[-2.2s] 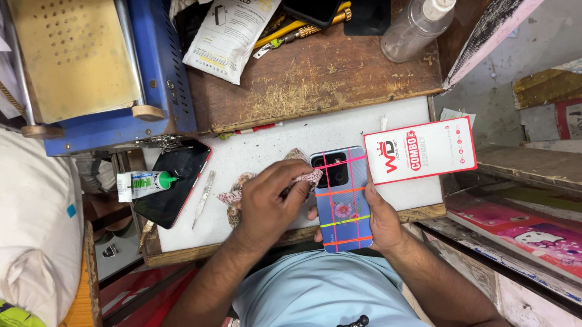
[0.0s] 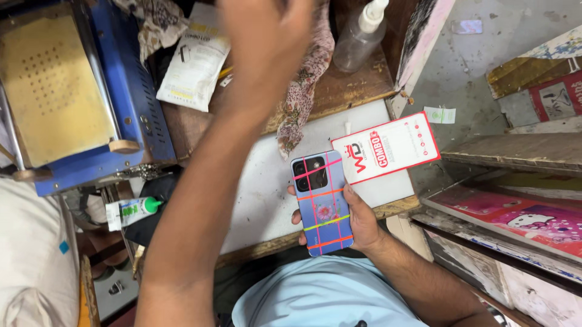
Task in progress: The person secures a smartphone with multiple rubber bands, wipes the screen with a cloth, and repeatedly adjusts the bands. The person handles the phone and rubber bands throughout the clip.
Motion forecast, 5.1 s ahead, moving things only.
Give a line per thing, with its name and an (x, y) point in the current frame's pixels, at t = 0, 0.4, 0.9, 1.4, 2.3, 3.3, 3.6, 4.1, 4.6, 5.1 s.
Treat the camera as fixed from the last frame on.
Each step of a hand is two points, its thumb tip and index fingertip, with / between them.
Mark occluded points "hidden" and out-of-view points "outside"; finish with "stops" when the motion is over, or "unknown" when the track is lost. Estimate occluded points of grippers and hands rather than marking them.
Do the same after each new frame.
blue smartphone wrapped in rubber bands: (323, 203) (317, 205) (314, 207) stops
pink floral cloth: hidden (229, 197) (232, 197) (228, 199) (221, 199) (217, 196) (210, 189) (212, 197) (212, 197) (230, 76)
right hand: (350, 185)/(302, 176) (342, 187)/(297, 184) (338, 188)/(301, 189) (335, 191)/(305, 184) (333, 189)/(296, 198) (334, 187)/(294, 193) (333, 188)/(294, 186) (334, 188)/(299, 191) (336, 187)/(295, 184) (336, 187)/(291, 191)

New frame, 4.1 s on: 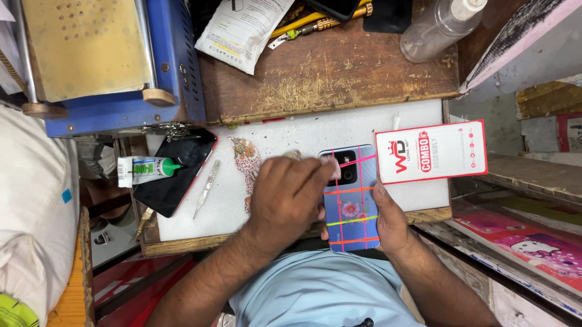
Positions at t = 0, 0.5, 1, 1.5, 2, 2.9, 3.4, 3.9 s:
blue smartphone wrapped in rubber bands: (350, 197) (352, 198) (351, 200) (350, 201) (329, 227) (303, 212) (307, 208) (305, 191)
pink floral cloth: (255, 165) (250, 165) (310, 45) stops
left hand: (325, 195)/(330, 162) (270, 194)/(272, 167) (320, 151)/(327, 108) (306, 181)/(317, 154) (298, 250)/(288, 154) (274, 213)/(267, 170) (269, 192)/(265, 183) (315, 268)/(307, 232)
right hand: (382, 181)/(336, 176) (386, 180)/(334, 168) (384, 180)/(330, 174) (382, 180)/(326, 179) (348, 196)/(304, 213) (337, 204)/(284, 206) (333, 182)/(280, 194) (348, 177)/(287, 189)

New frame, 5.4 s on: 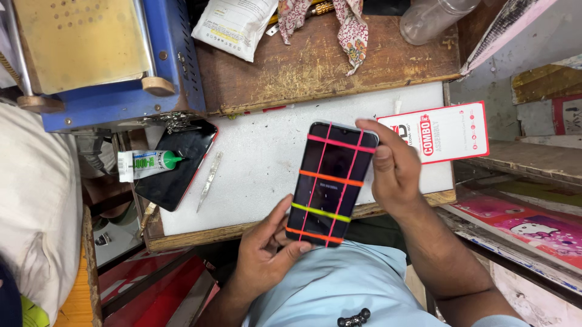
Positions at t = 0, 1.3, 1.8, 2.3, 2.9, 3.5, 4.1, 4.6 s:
blue smartphone wrapped in rubber bands: (331, 184) (306, 157) (313, 154) (320, 148) (317, 154) (301, 170) (289, 169) (287, 167)
left hand: (305, 244)/(290, 194) (302, 220)/(273, 173) (306, 221)/(281, 176) (332, 229)/(324, 194) (296, 213)/(276, 182) (275, 191)/(294, 171) (255, 182)/(304, 170) (253, 182)/(303, 170)
right hand: (377, 147)/(364, 118) (321, 213)/(326, 141) (363, 179)/(327, 139) (373, 166)/(332, 137) (367, 172)/(329, 140) (343, 190)/(319, 151) (340, 188)/(321, 154) (337, 183)/(325, 163)

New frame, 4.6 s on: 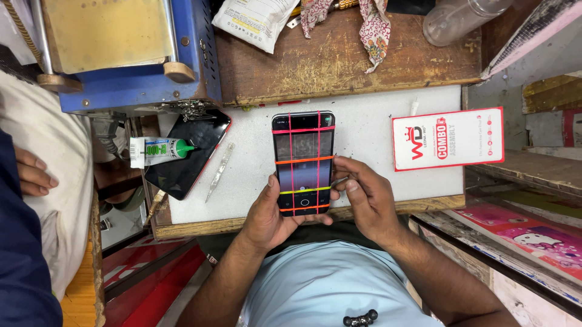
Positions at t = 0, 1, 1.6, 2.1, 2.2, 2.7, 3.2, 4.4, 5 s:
blue smartphone wrapped in rubber bands: (304, 163) outside outside outside outside outside outside (353, 171) (304, 169)
left hand: (270, 177)/(318, 168) outside outside outside outside outside outside (316, 173)/(365, 178) (264, 179)/(317, 172)
right hand: (351, 183)/(340, 163) outside outside outside outside outside unknown

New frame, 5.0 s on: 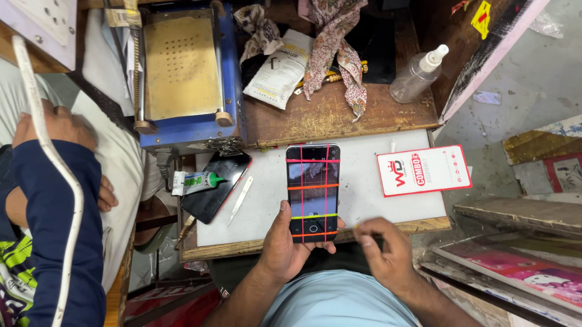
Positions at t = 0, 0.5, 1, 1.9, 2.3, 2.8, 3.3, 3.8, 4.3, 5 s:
blue smartphone wrapped in rubber bands: (313, 193) (313, 188) (316, 193) (322, 197) (324, 195) (328, 197) (348, 221) (351, 223) (341, 212) (327, 205)
left hand: (280, 201)/(324, 197) (282, 198)/(327, 192) (283, 208)/(326, 196) (287, 212)/(334, 196) (287, 210)/(336, 195) (293, 208)/(343, 196) (309, 214)/(360, 220) (315, 213)/(366, 222) (306, 209)/(351, 211) (333, 239)/(310, 204)
right hand: (365, 234)/(362, 228) (330, 236)/(342, 185) (333, 243)/(347, 192) (338, 246)/(353, 196) (338, 242)/(353, 193) (343, 245)/(360, 198) (394, 194)/(397, 167) (395, 177)/(391, 165) (384, 183)/(384, 158) (362, 221)/(373, 181)

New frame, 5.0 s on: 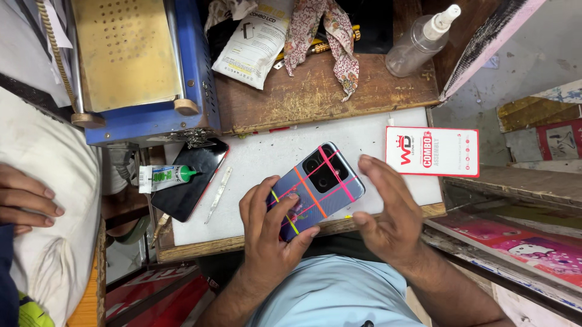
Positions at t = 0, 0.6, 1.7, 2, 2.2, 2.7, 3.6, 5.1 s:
blue smartphone wrapped in rubber bands: (314, 193) (319, 191) (337, 188) (337, 183) (339, 176) (342, 172) stops
small clear plastic piece: hidden hidden hidden hidden hidden hidden (307, 201) (318, 212)
left hand: (320, 230)/(294, 195) (330, 228)/(298, 197) (317, 200)/(327, 190) (208, 40)/(195, 15) unknown
right hand: (353, 214)/(367, 170) (371, 180)/(367, 176) (358, 168)/(334, 159) (368, 157)/(340, 150) (367, 157)/(346, 140) (385, 167)/(377, 152) (331, 205)/(326, 207) (328, 211)/(325, 206)

